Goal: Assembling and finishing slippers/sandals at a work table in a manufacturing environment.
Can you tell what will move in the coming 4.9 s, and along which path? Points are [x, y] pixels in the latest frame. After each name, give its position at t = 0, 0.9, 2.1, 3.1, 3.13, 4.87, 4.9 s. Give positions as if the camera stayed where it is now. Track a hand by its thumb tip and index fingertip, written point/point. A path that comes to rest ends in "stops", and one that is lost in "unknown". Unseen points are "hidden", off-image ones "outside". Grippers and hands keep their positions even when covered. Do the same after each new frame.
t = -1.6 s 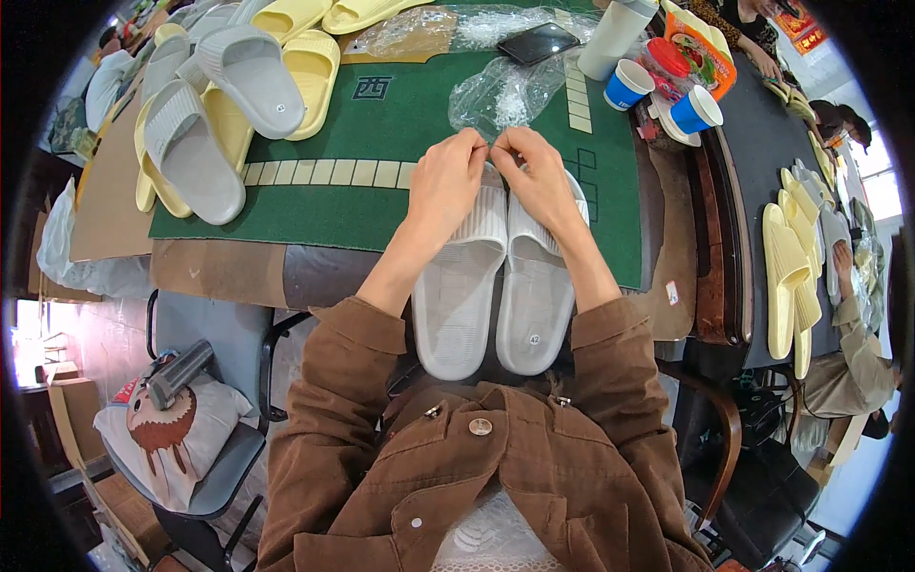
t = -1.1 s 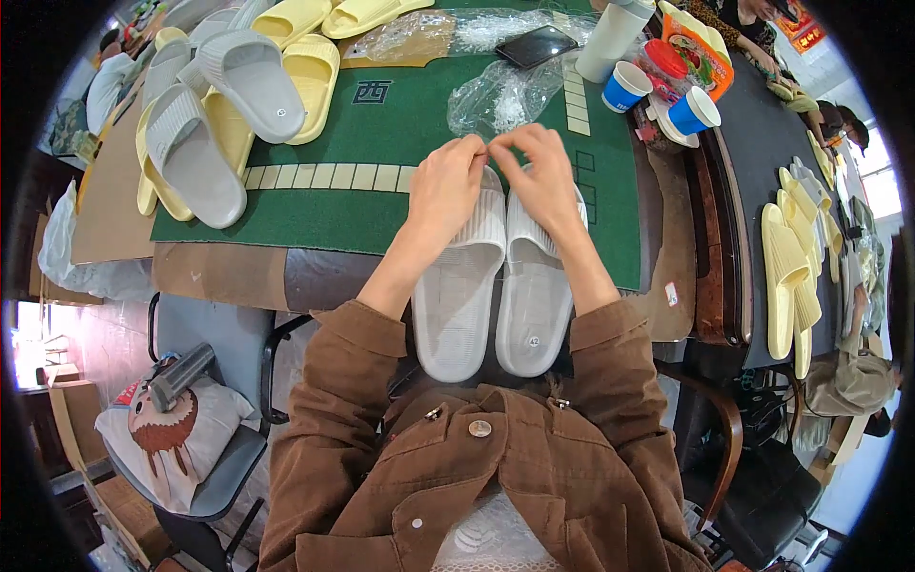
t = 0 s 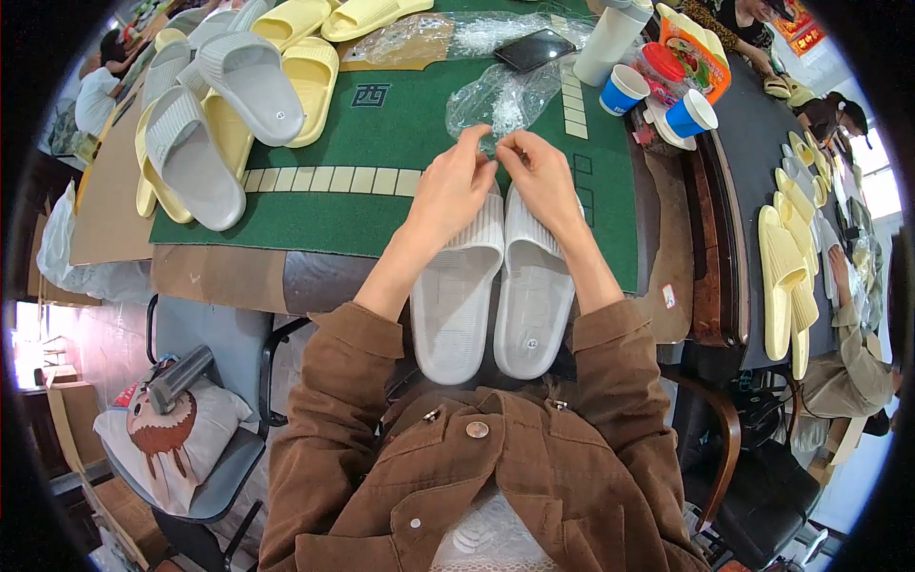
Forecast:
left hand: [486, 161]/[488, 138] [473, 141]/[475, 135] [499, 170]/[500, 165] [522, 222]/[523, 214] [526, 235]/[526, 226] [506, 266]/[523, 227] [506, 267]/[525, 227]
right hand: [504, 148]/[506, 146] [526, 159]/[528, 158] [565, 114]/[512, 111] [567, 242]/[565, 213] [557, 253]/[556, 225] [757, 240]/[757, 233] [773, 257]/[775, 251]

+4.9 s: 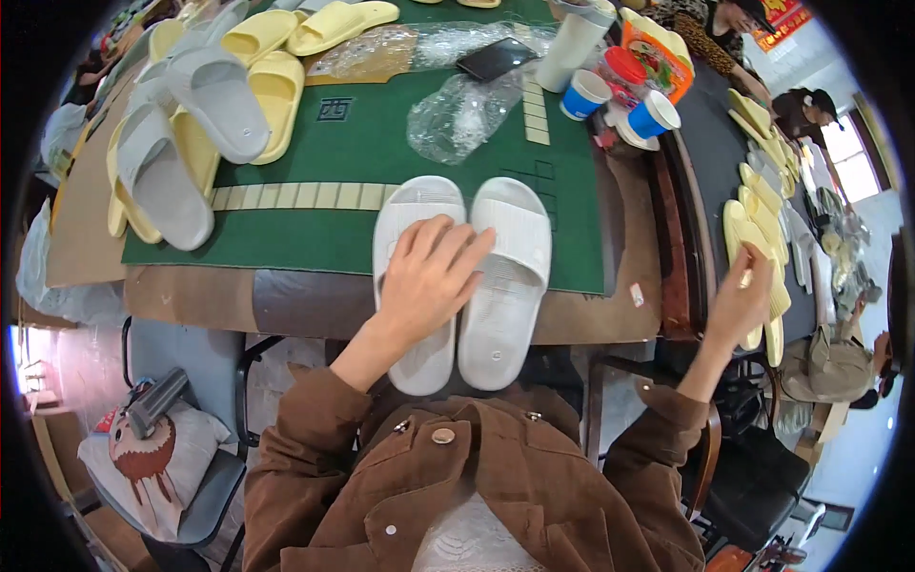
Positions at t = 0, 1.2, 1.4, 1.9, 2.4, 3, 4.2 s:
gray slipper (left foot): [419, 285] [429, 269] [431, 267] [367, 257] [356, 265] [362, 260] [197, 232]
gray slipper (right foot): [505, 283] [504, 280] [501, 283] [439, 287] [433, 289] [442, 291] [277, 209]
yellow slipper (left foot): [748, 260] [626, 247] [555, 236] [521, 246] [521, 246] [521, 246] [537, 226]
yellow slipper (right foot): [776, 297] [731, 251] [677, 228] [602, 248] stops
yellow slipper (left foot): [762, 223] [762, 223] [762, 223] [762, 223] [697, 208] [617, 202] [645, 226]
yellow slipper (right foot): [762, 190] [762, 190] [762, 190] [762, 190] [754, 273] [687, 248] [681, 264]
left hand: [468, 276]/[484, 236] [450, 349]/[456, 296] [468, 323]/[466, 273] [396, 293]/[395, 275] [386, 292]/[387, 276] [406, 286]/[407, 265] [250, 249]/[243, 220]
right hand: [739, 248]/[740, 241] [669, 233]/[670, 216] [600, 213]/[604, 200] [779, 276]/[790, 280] [700, 220]/[695, 220] [618, 212]/[634, 226] [514, 261]/[526, 208]

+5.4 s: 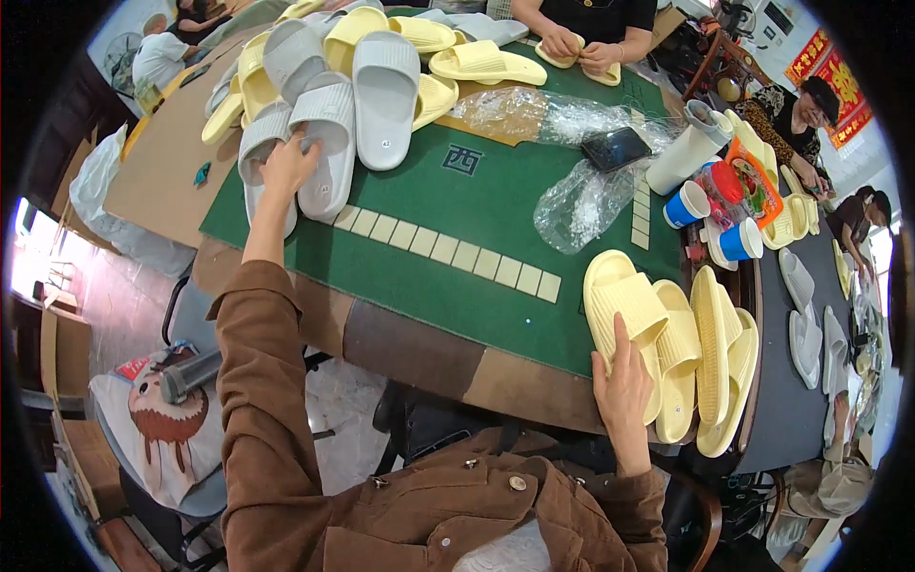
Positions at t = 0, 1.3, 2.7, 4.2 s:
gray slipper (left foot): [266, 164] [284, 174] stops
gray slipper (right foot): [325, 146] [333, 128] stops
yellow slipper (left foot): [623, 326] [592, 339] [532, 339] [532, 339]
left hand: [319, 145]/[301, 127] [505, 286]/[519, 241] [572, 425]/[585, 411] [539, 355]/[555, 327]
right hand: [598, 356]/[624, 314] [570, 347]/[581, 308] [610, 410]/[587, 401] [593, 230]/[583, 211]

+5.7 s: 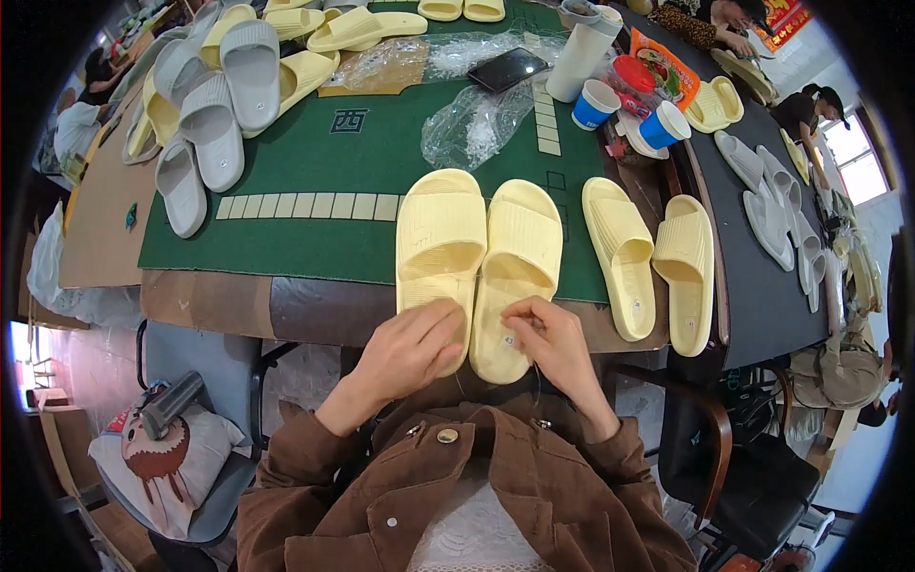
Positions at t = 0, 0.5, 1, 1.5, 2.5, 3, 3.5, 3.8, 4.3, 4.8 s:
left hand: [458, 350]/[457, 319] [492, 294]/[460, 248] [487, 273]/[475, 264] [506, 280]/[470, 267] [496, 265]/[469, 264] [495, 260]/[471, 249] [498, 264]/[470, 252] [489, 286]/[469, 259] [485, 163]/[475, 161] [473, 169]/[467, 166]
right hand: [516, 322]/[511, 316] [504, 253]/[492, 265] [480, 252]/[485, 260] [508, 232]/[486, 261] [455, 167]/[451, 158] [458, 170]/[461, 171] [463, 166]/[462, 159] [469, 157]/[461, 156] [503, 134]/[490, 129] [495, 151]/[486, 148]

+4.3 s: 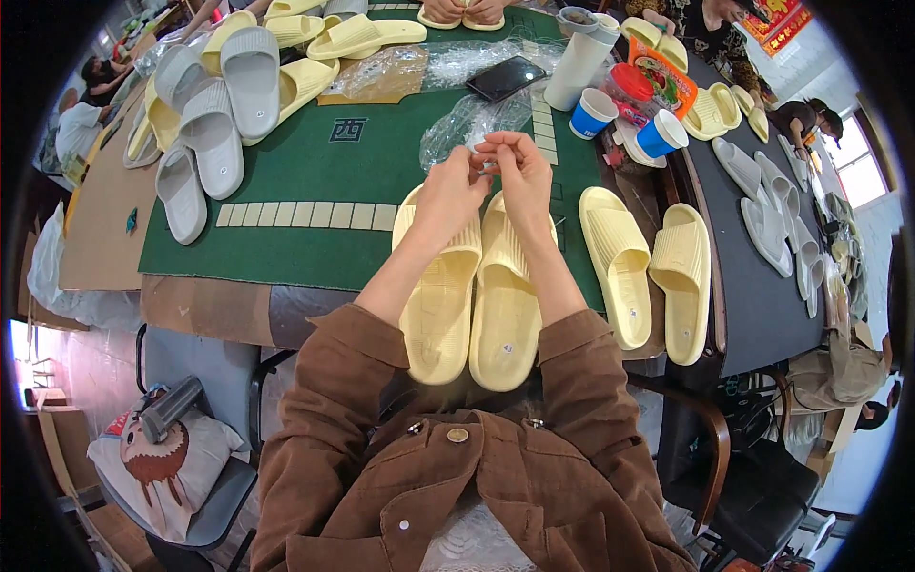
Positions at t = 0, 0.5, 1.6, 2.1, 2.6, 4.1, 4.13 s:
yellow slipper (left foot): [615, 265] [615, 265] [615, 265] [615, 265] [615, 265] [600, 253] [598, 255]
yellow slipper (right foot): [681, 282] [681, 282] [681, 282] [681, 282] [681, 282] [675, 262] [673, 260]
left hand: [484, 173]/[474, 171] [472, 178]/[466, 176] [491, 187]/[488, 177] [488, 187]/[489, 163] [493, 181]/[500, 165] [488, 332]/[483, 281] [484, 334]/[479, 284]
right hand: [502, 144]/[489, 139] [494, 161]/[485, 158] [520, 140]/[503, 133] [531, 141]/[518, 137] [675, 177]/[669, 168] [634, 250]/[637, 239] [632, 251]/[635, 241]

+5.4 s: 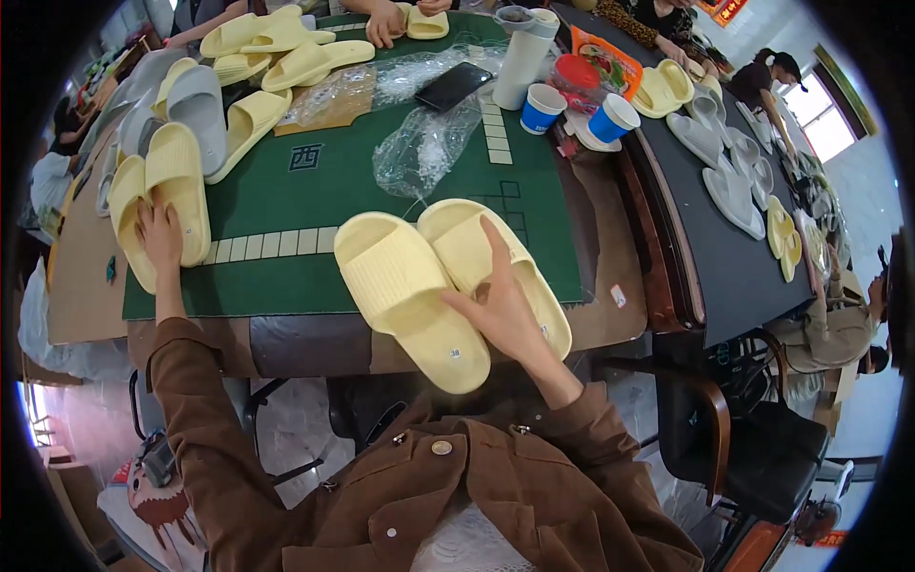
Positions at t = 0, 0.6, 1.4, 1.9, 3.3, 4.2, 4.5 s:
yellow slipper (left foot): [409, 297] [410, 302] [435, 300] [484, 290] [431, 293] [439, 304] [434, 298]
yellow slipper (right foot): [493, 275] [497, 282] [530, 261] [558, 250] [536, 249] [516, 296] [512, 293]
left hand: [168, 204]/[155, 186] [166, 211]/[154, 187] [422, 298]/[412, 253] [475, 289]/[468, 241] [399, 294]/[420, 238] [415, 304]/[412, 251] [484, 361]/[508, 296]
right hand: [453, 291]/[493, 225] [546, 284]/[553, 251] [567, 253]/[570, 237] [597, 249]/[603, 223] [568, 251]/[574, 222] [559, 294]/[559, 261] [562, 340]/[527, 332]

